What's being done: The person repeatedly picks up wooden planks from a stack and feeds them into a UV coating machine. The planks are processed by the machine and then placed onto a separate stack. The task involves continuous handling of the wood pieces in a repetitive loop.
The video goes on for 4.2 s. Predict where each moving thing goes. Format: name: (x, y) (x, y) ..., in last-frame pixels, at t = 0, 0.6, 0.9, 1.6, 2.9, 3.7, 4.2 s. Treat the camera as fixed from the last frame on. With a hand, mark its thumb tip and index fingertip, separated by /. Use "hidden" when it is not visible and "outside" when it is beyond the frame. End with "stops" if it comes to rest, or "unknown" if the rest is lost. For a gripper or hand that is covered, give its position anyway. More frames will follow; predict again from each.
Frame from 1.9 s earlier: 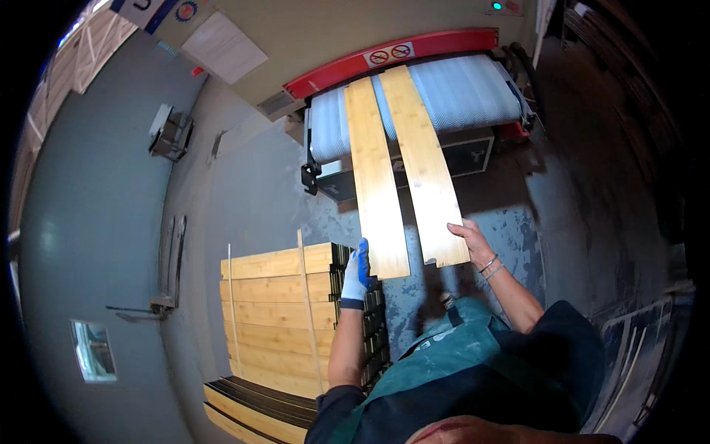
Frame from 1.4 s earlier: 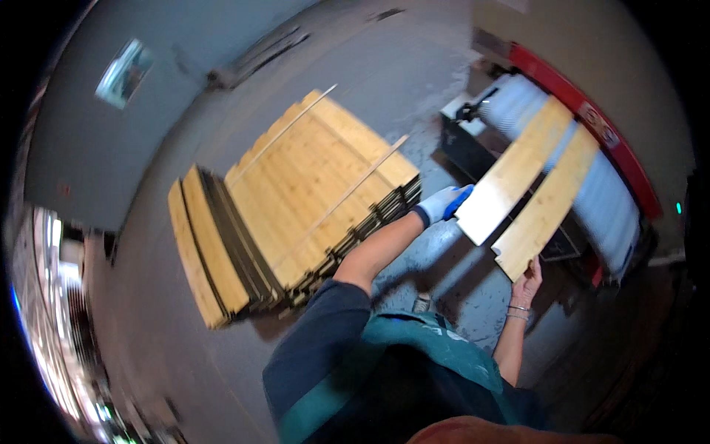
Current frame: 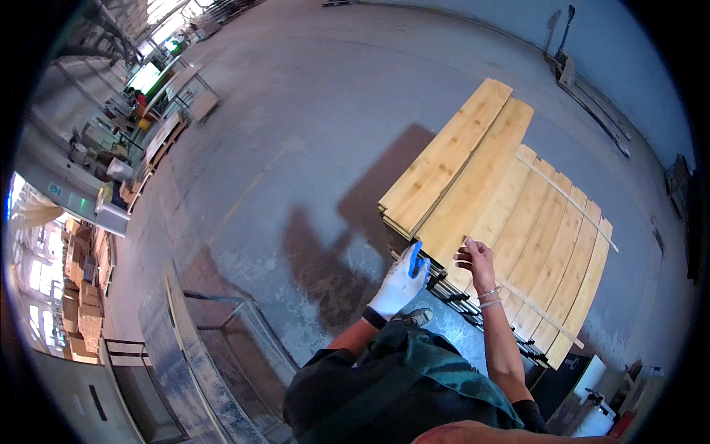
light wooden plank: (479, 181) (511, 208) (540, 281) outside outside outside outside
left hand: (427, 264)/(419, 244) (443, 279)/(452, 284) (495, 308)/(506, 318) (458, 426)/(479, 429) (499, 438)/(492, 429) (508, 443)/(515, 442) (506, 376)/(505, 383)
right hand: (471, 240)/(466, 247) (499, 286)/(511, 283) (499, 359)/(504, 348) outside outside outside (470, 438)/(470, 432)

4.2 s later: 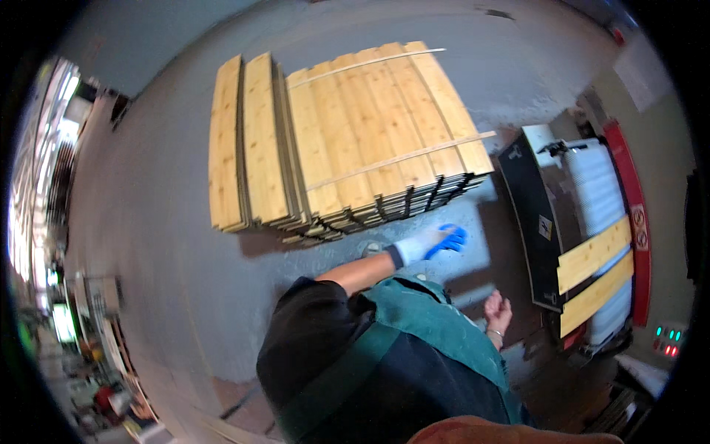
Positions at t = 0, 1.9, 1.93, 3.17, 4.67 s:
light wooden plank: hidden hidden hidden (529, 234) (573, 219)
light wooden plank: (262, 139) (317, 136) (324, 137) (553, 270) (587, 259)
left hand: (454, 228)/(463, 234) (315, 192)/(343, 192) (321, 190)/(348, 190) (481, 257)/(468, 265) (524, 210)/(526, 227)
right hand: (508, 297)/(500, 293) (365, 192)/(371, 189) (372, 196)/(377, 193) (510, 298)/(509, 293) (561, 304)/(555, 288)

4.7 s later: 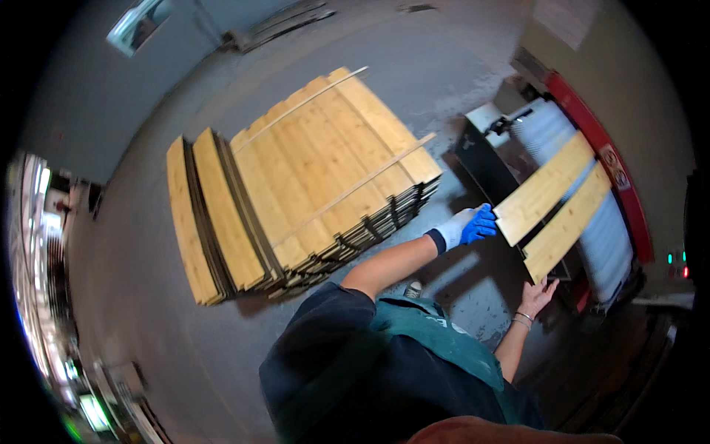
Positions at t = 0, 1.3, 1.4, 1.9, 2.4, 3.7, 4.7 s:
light wooden plank: (547, 189) (579, 160) (579, 160) (579, 160) (579, 160) (579, 160) hidden
light wooden plank: (571, 224) (598, 195) (598, 195) (598, 195) (598, 195) (598, 195) hidden
light wooden plank: hidden hidden hidden hidden hidden (551, 261) (565, 231)
light wooden plank: (225, 209) (228, 200) (232, 199) (338, 194) (521, 270) (567, 299) (584, 270)
left hand: (486, 203)/(494, 218) (277, 286)/(280, 282) (270, 281)/(285, 279) (325, 239)/(353, 237) (431, 318)/(452, 286) (455, 301)/(482, 284) (517, 260)/(520, 257)
right hand: (555, 279)/(545, 266) (266, 238)/(277, 236) (278, 231)/(286, 227) (369, 260)/(372, 254) (466, 316)/(468, 311) (512, 338)/(506, 331) (552, 317)/(551, 308)

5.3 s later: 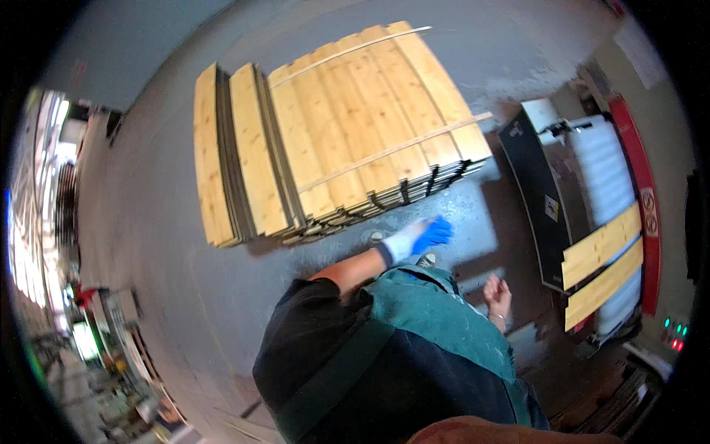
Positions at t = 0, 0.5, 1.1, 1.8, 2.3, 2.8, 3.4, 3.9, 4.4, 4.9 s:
light wooden plank: hidden hidden hidden hidden hidden (539, 220) (553, 209) (563, 195) (581, 202) (613, 194)
light wooden plank: (255, 150) (255, 150) (237, 144) (463, 173) (553, 276) (571, 285) (577, 272) (583, 251) (592, 248) (619, 236)
left hand: (436, 215)/(449, 225) (275, 238)/(275, 238) (302, 237)/(312, 238) (407, 208)/(426, 219) (437, 276)/(459, 270) (453, 241)/(479, 235) (494, 231)/(487, 238) (513, 211)/(509, 221) (526, 201)/(529, 216) (381, 207)/(394, 210)
right hand: (503, 279)/(496, 275) (349, 180)/(344, 185) (297, 189)/(311, 185) (437, 252)/(443, 249) (482, 293)/(483, 291) (515, 310)/(514, 303) (524, 294)/(521, 286) (543, 279)/(540, 270) (563, 289)/(561, 276) (495, 261)/(486, 260)

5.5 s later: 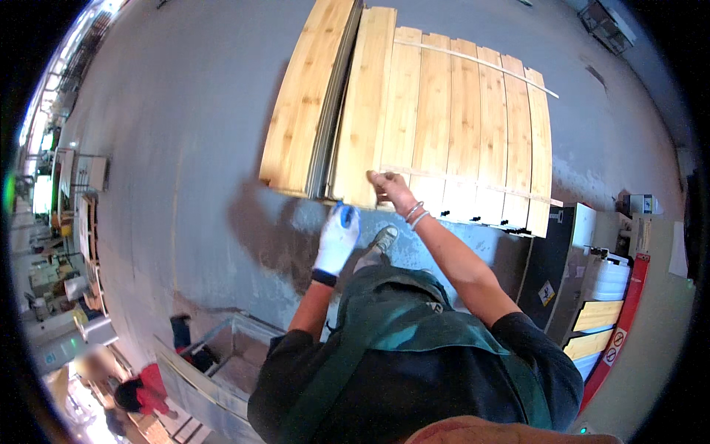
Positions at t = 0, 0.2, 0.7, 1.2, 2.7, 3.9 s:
light wooden plank: hidden hidden hidden hidden (537, 334) (555, 332)
light wooden plank: (364, 105) (381, 104) (480, 180) (555, 322) (532, 390) (549, 371)
left hand: (358, 213)/(354, 214) (380, 225)/(379, 220) (437, 190)/(454, 197) (522, 290)/(518, 300) (491, 328)/(501, 337) (537, 320)/(534, 325)
right hand: (376, 174)/(379, 185) (378, 174)/(390, 182) (469, 254)/(467, 252) (486, 341)/(486, 337) (488, 386)/(488, 379) (511, 394)/(506, 390)

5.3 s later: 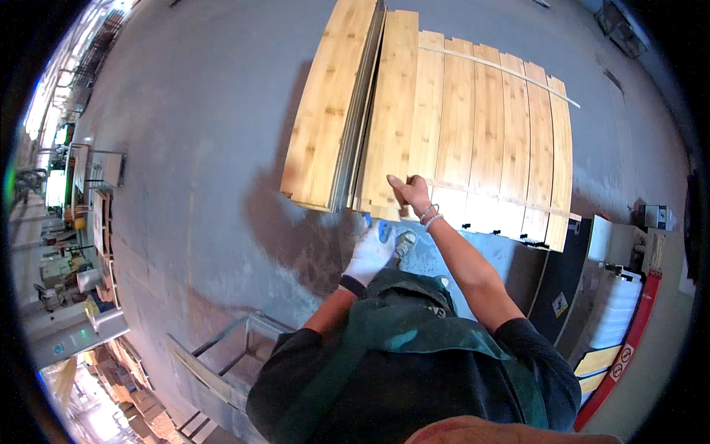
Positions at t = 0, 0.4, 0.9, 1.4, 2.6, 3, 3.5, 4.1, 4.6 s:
light wooden plank: hidden hidden hidden hidden (591, 390) (598, 373) (607, 350) (604, 335) (604, 335)
light wooden plank: (390, 114) (434, 118) (580, 267) (581, 393) (571, 397) (579, 384) (582, 364) (586, 358) hidden
light wooden plank: hidden hidden hidden (463, 157) (463, 157) (463, 157) (463, 157) (463, 157) (372, 114)
left hand: (390, 230)/(384, 227) (392, 230)/(401, 232) (482, 244)/(487, 244) (501, 331)/(501, 331) (549, 320)/(537, 321) (558, 308)/(547, 310) (565, 299)/(559, 311) (406, 225)/(404, 223) (374, 218)/(371, 220)
right hand: (390, 178)/(404, 189) (437, 189)/(439, 192) (499, 288)/(496, 280) (512, 358)/(510, 355) (521, 370)/(522, 362) (535, 366)/(535, 358) (538, 375)/(542, 366) (501, 292)/(492, 288) (389, 180)/(393, 188)

